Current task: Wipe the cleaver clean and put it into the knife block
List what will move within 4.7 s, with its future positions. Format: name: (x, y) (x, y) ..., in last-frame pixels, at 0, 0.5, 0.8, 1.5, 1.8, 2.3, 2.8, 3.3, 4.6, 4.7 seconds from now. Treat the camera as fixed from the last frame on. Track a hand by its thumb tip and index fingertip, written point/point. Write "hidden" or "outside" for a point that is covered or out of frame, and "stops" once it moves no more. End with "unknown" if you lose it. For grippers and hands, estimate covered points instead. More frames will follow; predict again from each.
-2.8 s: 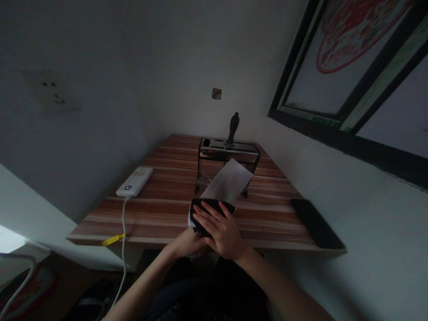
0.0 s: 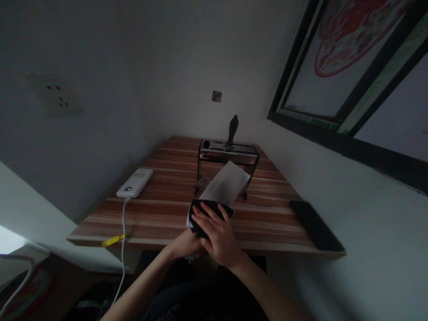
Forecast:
black and white wiping cloth: (209, 215) (211, 213) (217, 203) (235, 174) (238, 170) (229, 184) (211, 212) (210, 214) (236, 172) (238, 171)
left hand: (206, 243)/(208, 246) (209, 242)/(209, 243) (216, 235)/(216, 234) (216, 236)/(211, 236) (217, 237)/(211, 239) (217, 237)/(213, 238) (210, 243)/(210, 242) (207, 242)/(208, 244) (218, 238)/(211, 238) (218, 238)/(211, 239)
right hand: (199, 237)/(191, 217) (202, 234)/(193, 215) (209, 221)/(200, 203) (228, 187)/(221, 173) (233, 180)/(228, 165) (221, 198)/(215, 182) (205, 230)/(194, 210) (200, 237)/(192, 217) (229, 185)/(222, 171) (232, 181)/(225, 167)

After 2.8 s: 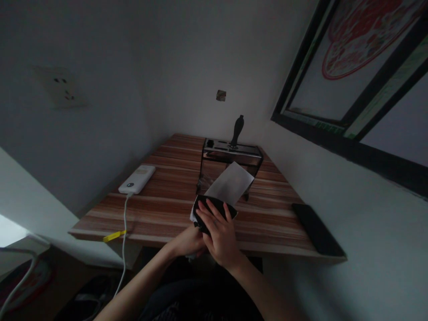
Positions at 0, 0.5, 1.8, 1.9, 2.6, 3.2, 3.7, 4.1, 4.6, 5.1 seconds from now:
black and white wiping cloth: (213, 211) (212, 214) (240, 172) (241, 171) (232, 184) (212, 215) (212, 214) (215, 207) (226, 191) (240, 173)
left hand: (210, 243)/(211, 242) (208, 241)/(209, 243) (219, 238)/(212, 238) (219, 238)/(212, 238) (219, 238)/(213, 237) (204, 245)/(207, 245) (207, 242)/(209, 244) (212, 240)/(218, 231) (219, 235)/(217, 233) (218, 237)/(213, 236)
right hand: (206, 229)/(196, 209) (201, 236)/(194, 216) (232, 185)/(226, 171) (235, 182)/(229, 167) (224, 199)/(217, 183) (201, 236)/(192, 216) (201, 235)/(193, 216) (208, 226)/(197, 208) (217, 207)/(209, 190) (233, 185)/(226, 171)

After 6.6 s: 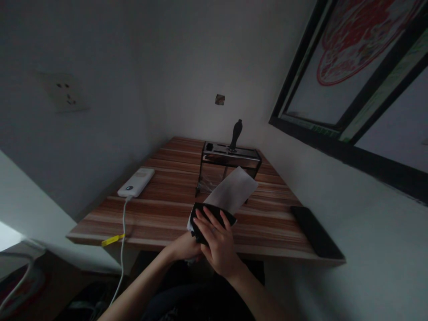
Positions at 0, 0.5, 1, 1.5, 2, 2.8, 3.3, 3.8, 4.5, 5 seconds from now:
black and white wiping cloth: (211, 219) (215, 211) (231, 188) (243, 174) (240, 181) (213, 219) (214, 219) (223, 200) (242, 175) (279, 178)
left hand: (202, 248)/(205, 253) (210, 245)/(213, 242) (218, 240)/(213, 240) (218, 242)/(213, 241) (217, 242)/(213, 241) (205, 248)/(205, 251) (207, 250)/(205, 252) (218, 240)/(218, 238) (218, 241)/(213, 240) (218, 245)/(212, 243)
right hand: (202, 240)/(193, 219) (206, 232)/(198, 211) (222, 203)/(216, 186) (238, 185)/(233, 169) (233, 195)/(227, 178) (203, 240)/(195, 218) (201, 242)/(195, 221) (212, 219)/(206, 200) (236, 187)/(230, 173) (287, 179)/(285, 172)

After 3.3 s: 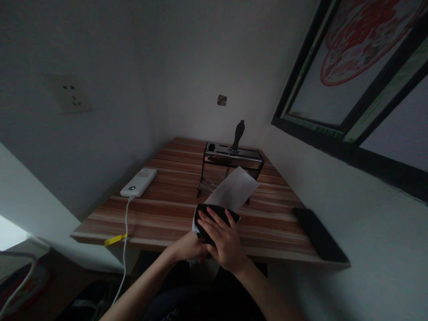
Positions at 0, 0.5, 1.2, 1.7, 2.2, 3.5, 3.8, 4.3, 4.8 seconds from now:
steel cleaver: (225, 200) (225, 196) (221, 203) (228, 206) (224, 203) (235, 200) (246, 208) (240, 199) (229, 198)
black and white wiping cloth: (215, 220) (225, 201) (245, 176) (281, 179) (263, 213) (241, 232) (244, 238) (241, 235) (270, 226)
left hand: (208, 251)/(207, 253) (220, 241)/(220, 240) (220, 243)/(215, 242) (219, 247)/(214, 245) (220, 242)/(213, 242) (220, 236)/(217, 223) (216, 231)/(216, 226) (217, 229)/(212, 229) (215, 222)/(211, 231)
right hand: (203, 243)/(197, 222) (214, 220)/(208, 201) (238, 188)/(232, 174) (290, 180)/(287, 173) (275, 209)/(273, 205) (249, 229)/(250, 219) (250, 235)/(253, 223) (248, 238)/(250, 228) (283, 225)/(281, 217)

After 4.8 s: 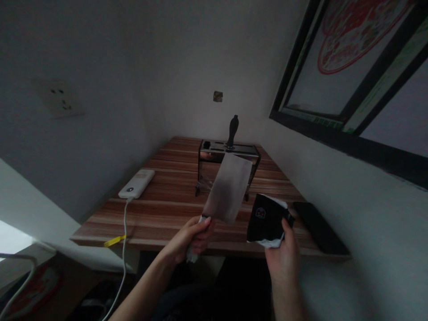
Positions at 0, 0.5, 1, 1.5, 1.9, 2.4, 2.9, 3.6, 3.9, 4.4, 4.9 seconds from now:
steel cleaver: (225, 195) (225, 209) (229, 206) (238, 206) (234, 204) (232, 202) (231, 202) (232, 198) (230, 197) (228, 206) (226, 207)
black and white wiping cloth: (268, 221) (286, 214) (232, 225) (225, 223) (221, 221) (219, 219) (223, 220) (224, 214) (232, 203) (250, 178) (252, 181)
left hand: (211, 219)/(208, 229) (210, 234)/(208, 243) (216, 243)/(211, 250) (212, 239)/(206, 235) (210, 232)/(209, 226) (207, 227)/(206, 223) (208, 228)/(203, 227) (207, 229)/(202, 228) (211, 227)/(204, 228) (212, 226)/(203, 229) (211, 230)/(205, 231)
right hand: (282, 220)/(280, 212) (297, 216)/(301, 209) (229, 241)/(216, 222) (219, 240)/(207, 220) (213, 239)/(201, 218) (208, 240)/(199, 218) (219, 236)/(205, 218) (220, 235)/(207, 212) (227, 221)/(216, 200) (246, 189)/(240, 172) (246, 192)/(241, 173)

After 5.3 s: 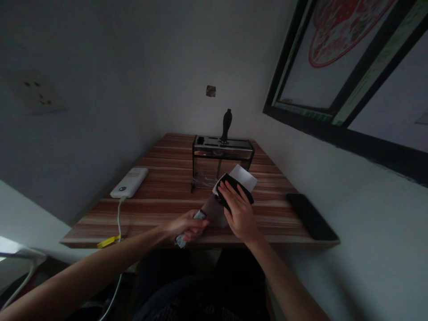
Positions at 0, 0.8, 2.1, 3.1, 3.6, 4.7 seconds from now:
steel cleaver: (220, 201) (225, 197) (223, 207) (227, 200) (227, 201) (224, 209)
black and white wiping cloth: (233, 190) (216, 212) (245, 170) (214, 210) (215, 211) (247, 179)
left hand: (209, 223)/(199, 224) (202, 225)/(198, 223) (207, 226)/(201, 231) (201, 226)/(194, 227) (198, 228)/(189, 231) (207, 227)/(199, 230)
right hand: (227, 207)/(218, 187) (210, 233)/(198, 209) (242, 185)/(236, 166) (210, 233)/(198, 207) (210, 234)/(197, 207) (244, 192)/(236, 174)

